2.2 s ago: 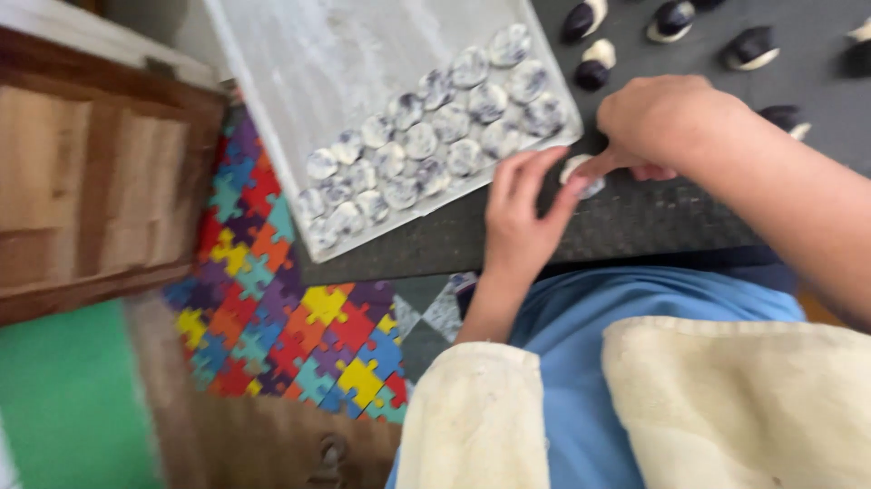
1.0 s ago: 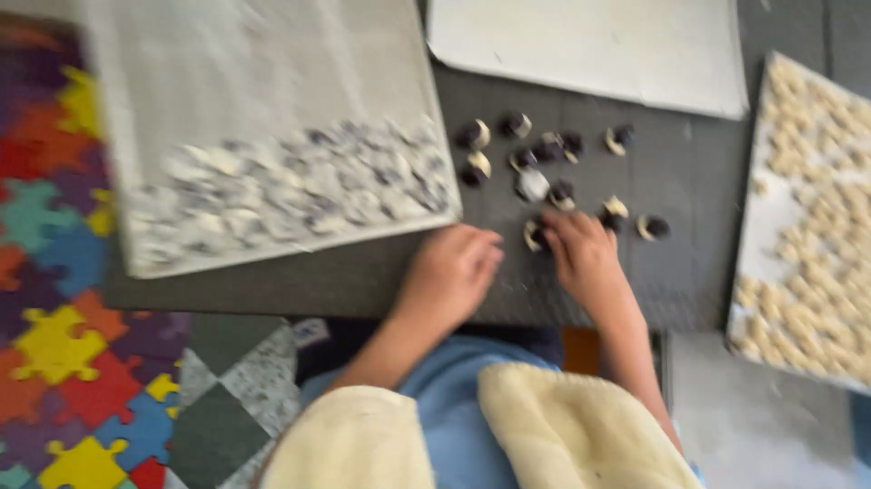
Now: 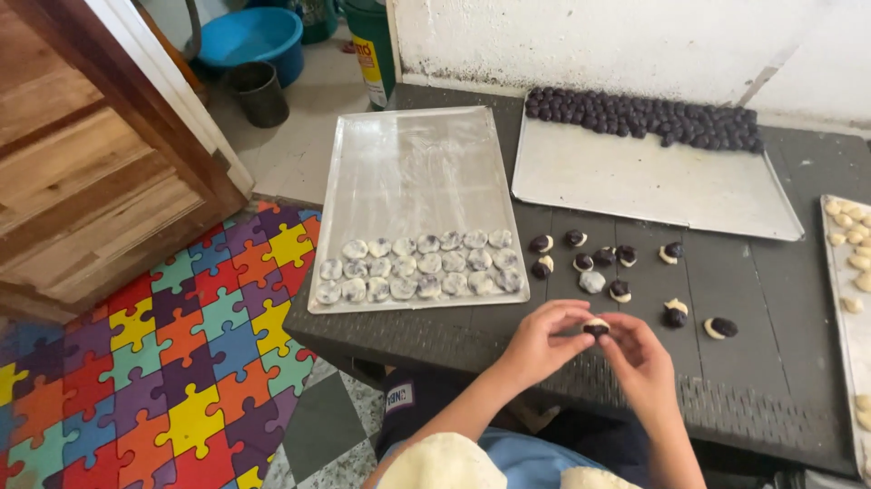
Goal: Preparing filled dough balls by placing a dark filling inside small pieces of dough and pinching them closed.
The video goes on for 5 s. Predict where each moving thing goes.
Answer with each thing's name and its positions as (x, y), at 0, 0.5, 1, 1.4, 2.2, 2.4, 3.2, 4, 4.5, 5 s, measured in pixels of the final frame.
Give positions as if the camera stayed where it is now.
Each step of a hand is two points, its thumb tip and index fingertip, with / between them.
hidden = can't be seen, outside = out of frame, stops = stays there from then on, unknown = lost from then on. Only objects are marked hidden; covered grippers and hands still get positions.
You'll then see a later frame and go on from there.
white dough ball with dark filling: (595, 327) (578, 327) (582, 311) (580, 315) (583, 317) (581, 319) (578, 322) (610, 314) (679, 269) (679, 269)
white dough ball with dark filling: (634, 333) (634, 333) (634, 333) (634, 333) (634, 333) (634, 333) (634, 333) (634, 333) (637, 335) (650, 349)
left hand: (589, 339)/(592, 321) (572, 338)/(575, 324) (579, 313)/(574, 302) (575, 316)/(567, 301) (579, 314)/(584, 303) (576, 315)/(583, 296) (596, 324)/(583, 294) (555, 280)/(561, 270) (628, 333)/(631, 326) (639, 349)/(644, 339)
right hand: (603, 339)/(604, 318) (580, 338)/(581, 328) (585, 318)/(588, 309) (592, 323)/(590, 301) (588, 318)/(588, 308) (585, 314)/(587, 307) (575, 328)/(614, 334) (634, 313)/(628, 301) (640, 335)/(645, 335) (649, 358)/(663, 329)

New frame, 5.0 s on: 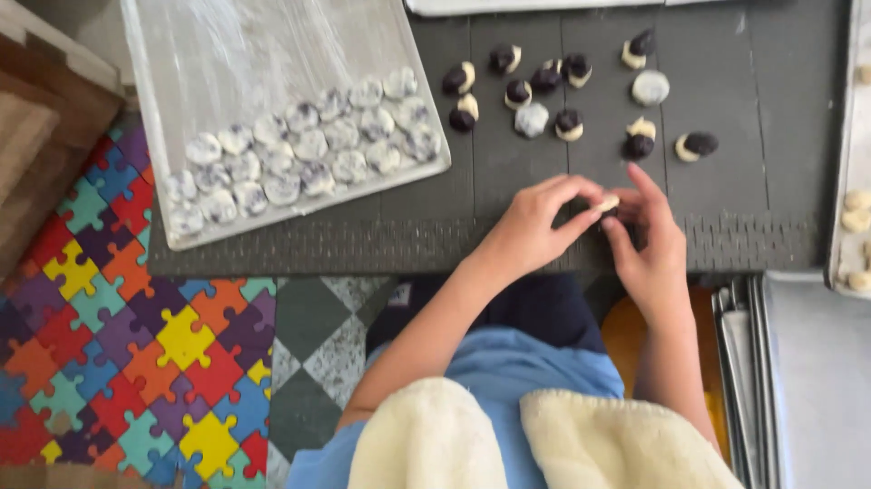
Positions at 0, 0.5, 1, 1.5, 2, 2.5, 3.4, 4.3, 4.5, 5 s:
white dough ball with dark filling: (607, 209) (568, 191) (527, 190) (524, 182) (524, 179) (527, 179) (609, 80) stops
white dough ball with dark filling: (569, 125) (569, 125) (569, 125) (569, 125) (569, 125) (569, 125) (569, 125) (568, 127) (562, 139) (558, 187)
left hand: (593, 215)/(598, 201) (563, 195)/(566, 179) (522, 194)/(517, 178) (525, 196)/(517, 171) (518, 194)/(510, 155) (522, 180)/(518, 168) (493, 156)/(487, 128) (492, 153)/(499, 134) (497, 156)/(506, 139) (545, 193)/(551, 162)
right hand: (606, 221)/(623, 182) (570, 197)/(579, 155) (532, 194)/(535, 182) (542, 191)/(539, 172) (534, 193)/(538, 164) (533, 180)/(533, 170) (533, 172)/(560, 174) (576, 117)/(586, 117) (567, 139)/(578, 134) (553, 202)/(567, 165)

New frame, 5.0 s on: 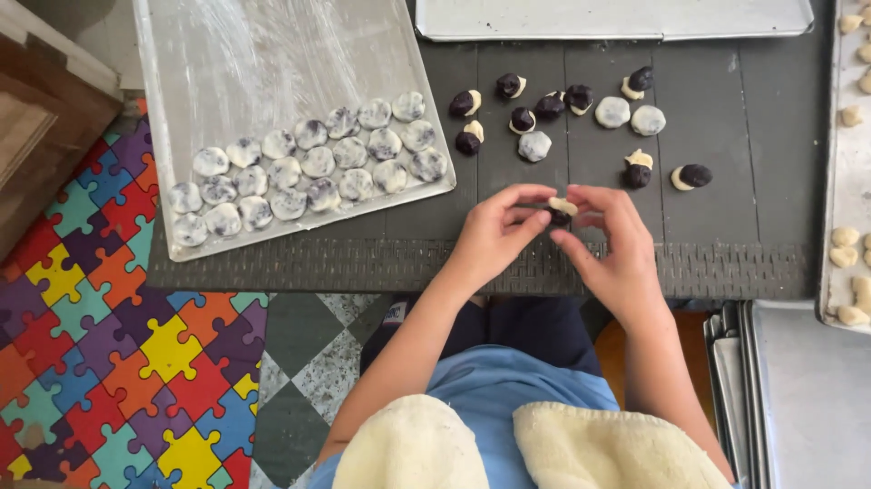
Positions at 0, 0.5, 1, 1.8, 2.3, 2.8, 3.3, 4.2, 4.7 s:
white dough ball with dark filling: (561, 212) (539, 215) (509, 220) (503, 214) (506, 212) (503, 215) (500, 220) (656, 104) (605, 125)
left hand: (548, 217)/(554, 187) (537, 230)/(536, 198) (507, 226)/(509, 212) (502, 216)/(502, 200) (504, 217)/(507, 210) (500, 220)/(487, 176) (518, 225)/(498, 193) (468, 198)/(476, 183) (511, 206)/(526, 198)
right hand: (556, 226)/(570, 191) (545, 226)/(544, 203) (518, 222)/(519, 209) (514, 234)/(513, 215) (510, 216)/(509, 206) (530, 193)/(541, 192) (500, 219)/(545, 225) (679, 167)/(670, 139) (636, 189)/(646, 165)

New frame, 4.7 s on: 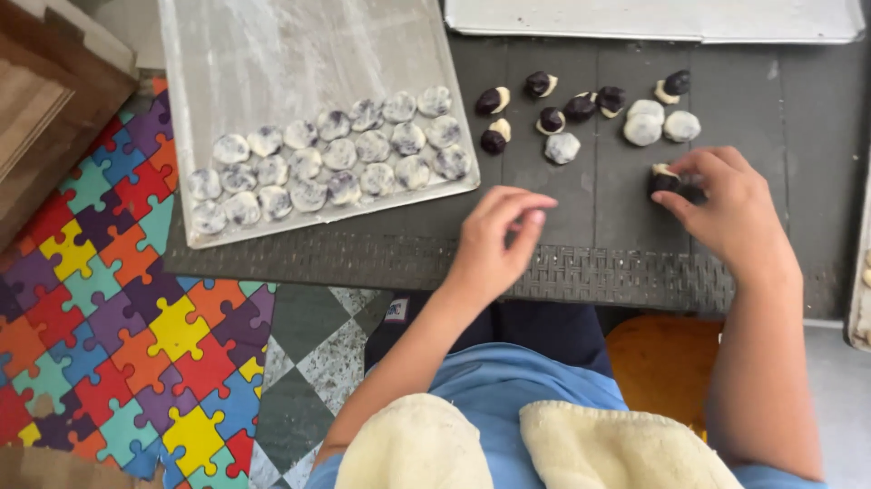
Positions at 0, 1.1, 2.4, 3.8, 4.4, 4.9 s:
white dough ball with dark filling: (666, 181) (542, 219) (542, 215) (538, 219) (735, 146) (716, 140)
left hand: (537, 213)/(553, 206) (539, 224)/(540, 206) (538, 216)/(543, 196) (488, 204)/(479, 173) (481, 202)/(485, 180) (527, 210)/(537, 191)
right hand: (663, 200)/(675, 176) (550, 219)/(551, 206) (548, 219)/(545, 203) (538, 205)/(549, 198) (746, 181)/(740, 169) (741, 194)/(731, 172)

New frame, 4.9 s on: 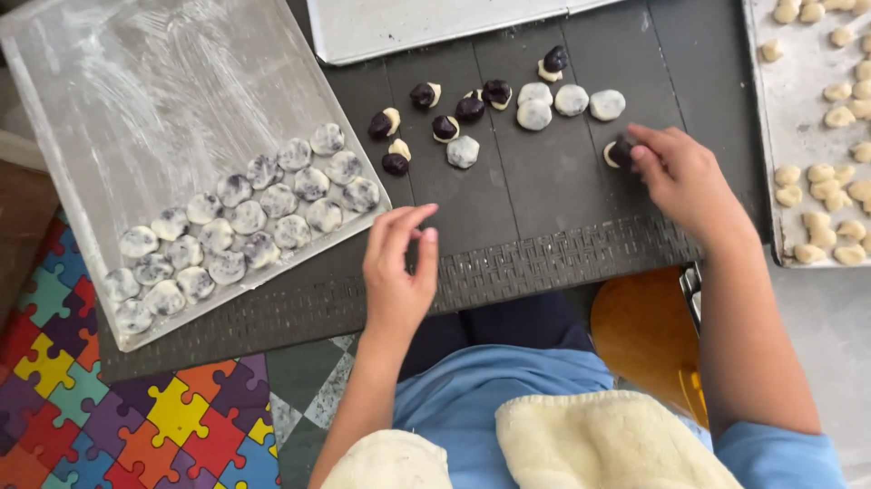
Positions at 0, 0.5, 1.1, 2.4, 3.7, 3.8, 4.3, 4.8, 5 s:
white dough ball with dark filling: (621, 152) (532, 221) (464, 225) (455, 211) (457, 217) (457, 213) (450, 217) (495, 88) (511, 42)
left hand: (427, 230)/(433, 209) (513, 225)/(527, 202) (462, 235)/(456, 208) (452, 218)/(449, 197) (472, 228)/(454, 200) (473, 227)/(450, 194) (399, 202)/(390, 177) (387, 198)/(393, 176) (385, 198)/(393, 177)
right hand: (638, 153)/(627, 133) (541, 238)/(541, 191) (469, 227)/(460, 200) (473, 219)/(467, 207) (458, 217)/(500, 216) (458, 217)/(499, 216) (457, 216)/(446, 210) (549, 10)/outside (555, 58)/(543, 34)

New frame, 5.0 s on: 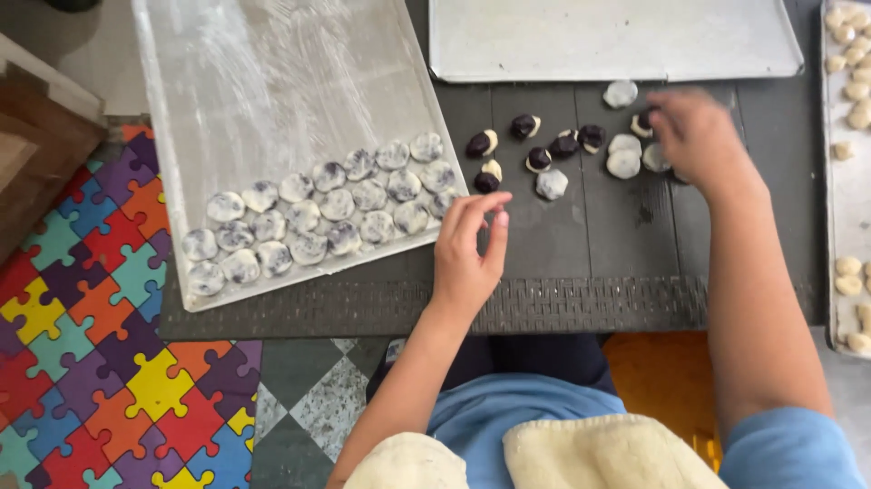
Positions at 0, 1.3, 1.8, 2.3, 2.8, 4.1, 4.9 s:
white dough ball with dark filling: (645, 122) (575, 246) (553, 247) (548, 261) (545, 246) (549, 241) (546, 236)
left hand: (502, 216)/(510, 198) (571, 254)/(565, 226) (550, 260)/(544, 223) (548, 255)/(547, 245) (538, 242)/(535, 233) (545, 247)/(548, 238) (561, 262)/(552, 227)
right hand: (659, 120)/(649, 97) (579, 258)/(588, 226) (564, 258)/(562, 242) (560, 258)/(553, 242) (551, 266)/(553, 246) (557, 249)/(556, 239) (559, 236)/(587, 252)

